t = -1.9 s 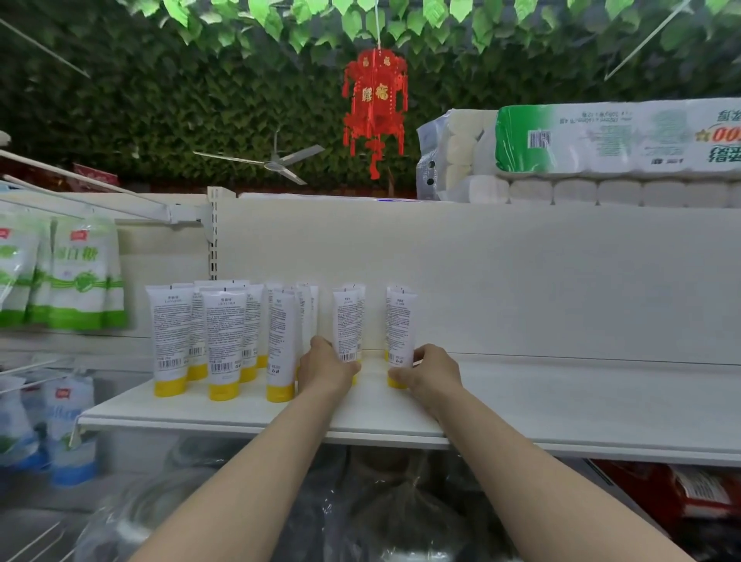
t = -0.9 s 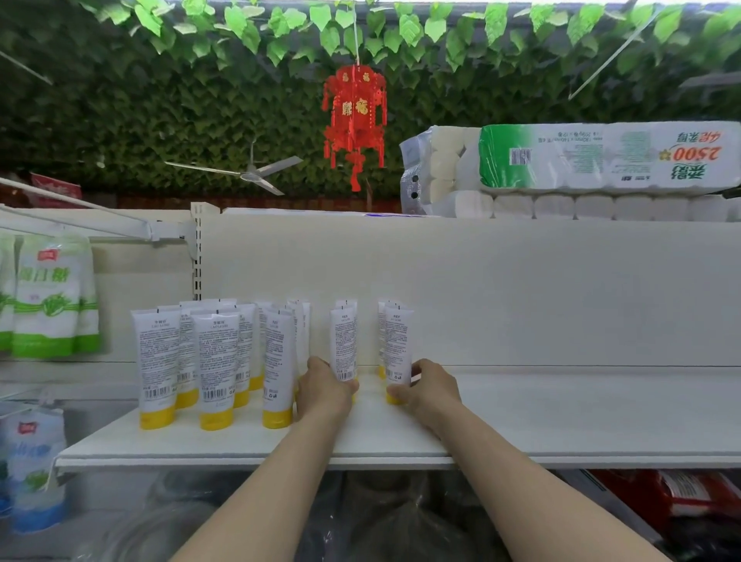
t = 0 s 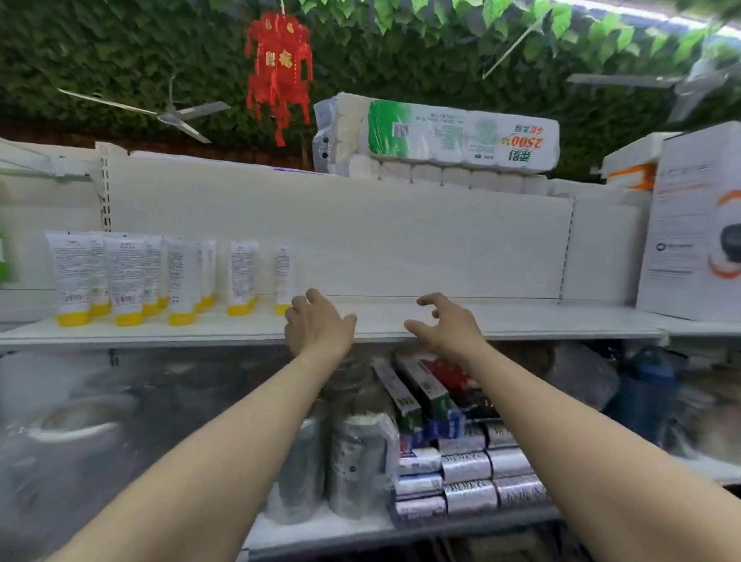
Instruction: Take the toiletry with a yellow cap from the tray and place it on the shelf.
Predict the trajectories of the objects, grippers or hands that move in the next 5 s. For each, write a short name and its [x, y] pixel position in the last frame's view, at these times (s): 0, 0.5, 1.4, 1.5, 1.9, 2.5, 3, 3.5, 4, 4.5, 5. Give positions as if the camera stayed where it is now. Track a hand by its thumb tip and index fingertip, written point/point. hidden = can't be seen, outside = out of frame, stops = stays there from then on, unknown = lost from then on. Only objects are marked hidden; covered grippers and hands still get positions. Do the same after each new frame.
left hand: [352, 313]/[312, 296] [655, 503]/[594, 471] outside/[705, 561] outside outside outside outside outside outside outside outside
right hand: [407, 321]/[419, 301] [736, 521]/[735, 485] outside outside outside outside outside outside outside outside outside

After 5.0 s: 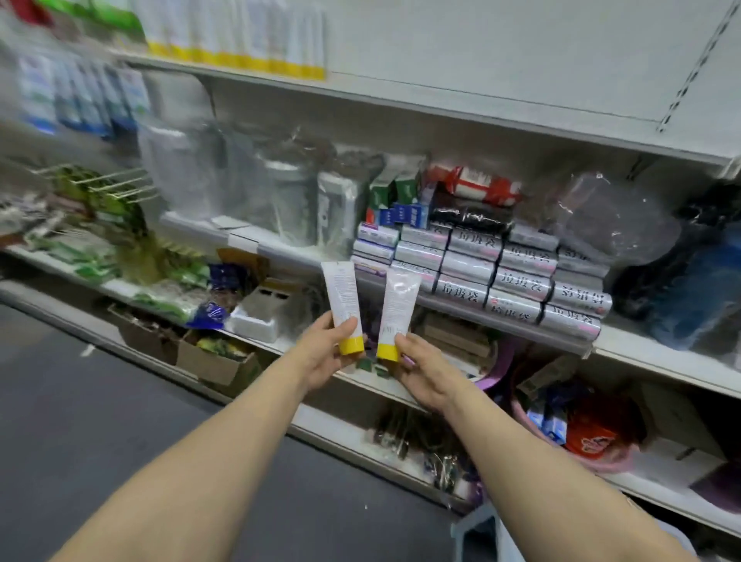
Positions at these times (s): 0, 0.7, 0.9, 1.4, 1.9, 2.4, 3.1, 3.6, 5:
white tube with yellow cap: [344, 306] [218, 52] [208, 23] [229, 7] [239, 22] [239, 23] [239, 24] [235, 21] hidden
white tube with yellow cap: [397, 313] [289, 59] [279, 11] [271, 20] [271, 30] [270, 32] [272, 32] [267, 29] hidden
left hand: [357, 324]/[357, 314] [234, 74]/[222, 74] [224, 43]/[210, 39] [239, 28]/[227, 23] [247, 40]/[236, 36] [245, 40]/[236, 36] [245, 41]/[235, 37] [241, 41]/[222, 28] [630, 405]/[624, 355]
right hand: [389, 337]/[381, 334] [281, 85]/[278, 83] [264, 41]/[269, 33] [259, 41]/[278, 35] [260, 49]/[280, 45] [259, 52]/[279, 47] [261, 54]/[283, 53] [259, 51]/[291, 46] [685, 454]/[740, 435]

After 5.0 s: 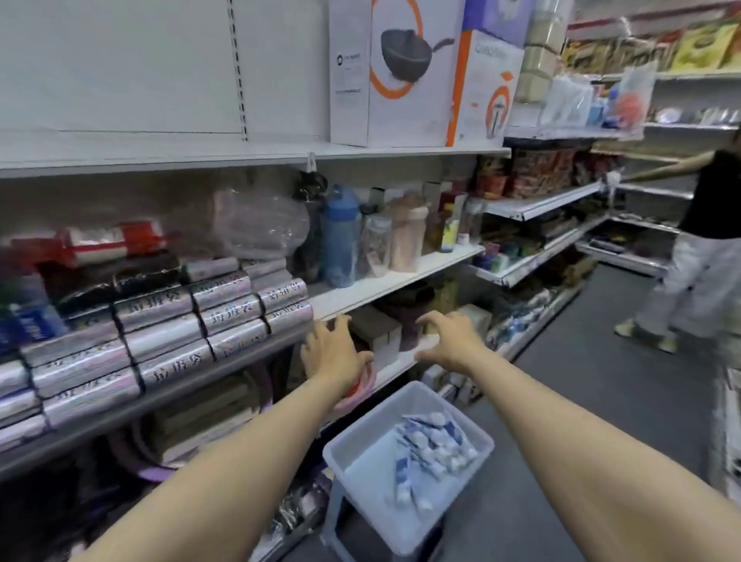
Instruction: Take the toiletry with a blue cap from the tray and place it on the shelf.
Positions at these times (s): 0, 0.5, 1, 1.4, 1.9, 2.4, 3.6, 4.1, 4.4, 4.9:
white tube with blue label: [403, 475] [403, 475] [403, 475] [402, 468] [402, 477] [397, 468] [242, 353] [8, 177] outside outside
white tube with blue label: hidden [415, 448] [415, 448] [411, 441] [410, 444] [405, 449] [299, 344] [146, 182] [2, 71] outside
left hand: [375, 354]/[348, 323] [399, 374]/[378, 360] [398, 431]/[377, 436] [405, 453]/[390, 465] [414, 466]/[397, 479] [407, 453]/[406, 465] [251, 368]/[264, 361] [53, 199]/[62, 195] outside outside
right hand: [412, 357]/[418, 323] [428, 377]/[434, 366] [411, 423]/[419, 422] [407, 435]/[418, 424] [405, 439]/[416, 427] [405, 433]/[410, 430] [314, 365]/[300, 366] [139, 212]/[120, 213] outside outside

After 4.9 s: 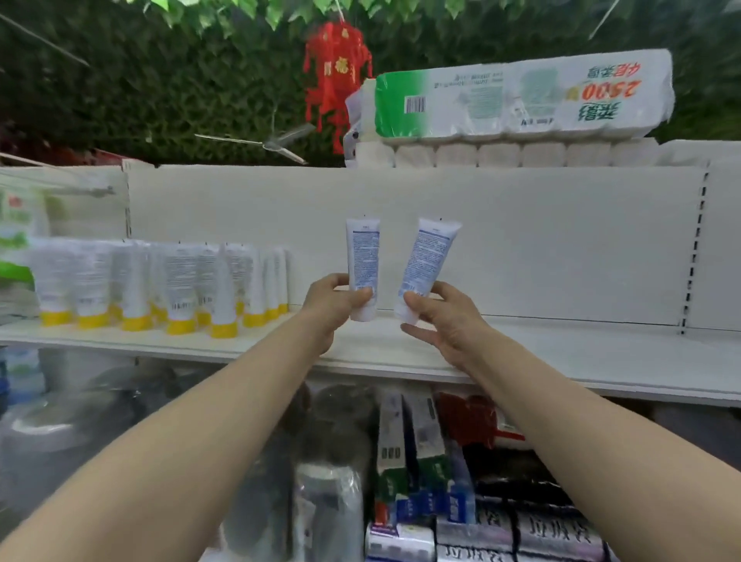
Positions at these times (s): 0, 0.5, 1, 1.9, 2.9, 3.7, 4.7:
white tube with blue label: [364, 267] [336, 257] [319, 270] [317, 276] stops
white tube with blue label: [425, 269] [384, 260] [352, 277] stops
left hand: [372, 287]/[358, 278] [336, 276]/[328, 272] [322, 287]/[314, 281] [320, 294]/[309, 293] [320, 295]/[305, 294] [325, 292]/[296, 289] outside
right hand: [403, 296]/[411, 287] [363, 283]/[379, 280] [338, 294]/[355, 291] [342, 303]/[358, 304] [341, 302]/[358, 304] [367, 299]/[394, 286] outside

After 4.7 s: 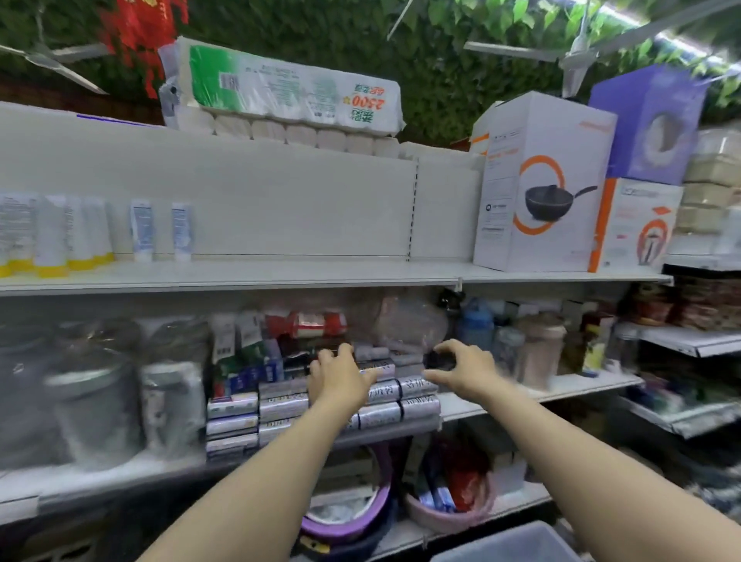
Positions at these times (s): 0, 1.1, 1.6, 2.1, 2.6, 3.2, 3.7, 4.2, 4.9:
white tube with blue label: hidden outside outside outside outside outside [475, 510] [376, 427] [216, 252]
white tube with blue label: hidden outside outside outside outside outside [517, 485] [432, 423] [295, 253]
left hand: [378, 366]/[351, 353] [504, 484]/[481, 479] outside outside outside outside [497, 515]/[493, 515] [399, 444]/[384, 442] [238, 272]/[224, 267]
right hand: [419, 372]/[434, 352] [543, 500]/[555, 494] [560, 545]/[567, 549] outside outside outside [522, 505]/[516, 498] [432, 453]/[429, 441] [285, 276]/[283, 273]

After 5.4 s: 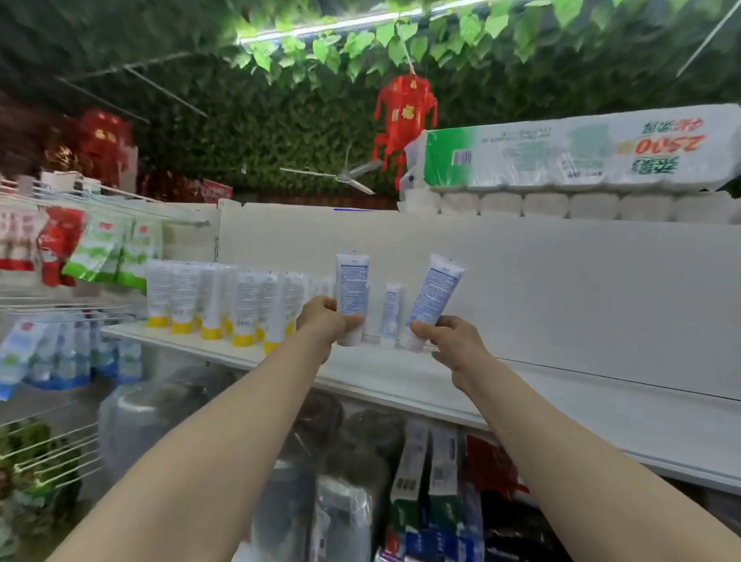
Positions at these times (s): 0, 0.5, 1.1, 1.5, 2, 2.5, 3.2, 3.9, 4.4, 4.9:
white tube with blue label: [431, 301] [391, 310] [385, 315] [385, 318] [386, 318] [385, 314] [385, 314] hidden hidden hidden
left hand: [368, 318]/[347, 313] [357, 318]/[343, 314] [356, 327]/[340, 321] [356, 329]/[337, 321] [356, 328]/[336, 318] [366, 312]/[337, 295] outside/[644, 536] unknown
right hand: [411, 325]/[424, 322] [371, 329]/[389, 327] [367, 331]/[385, 329] [367, 333]/[388, 334] [368, 333]/[389, 337] [393, 326]/[427, 326] outside unknown

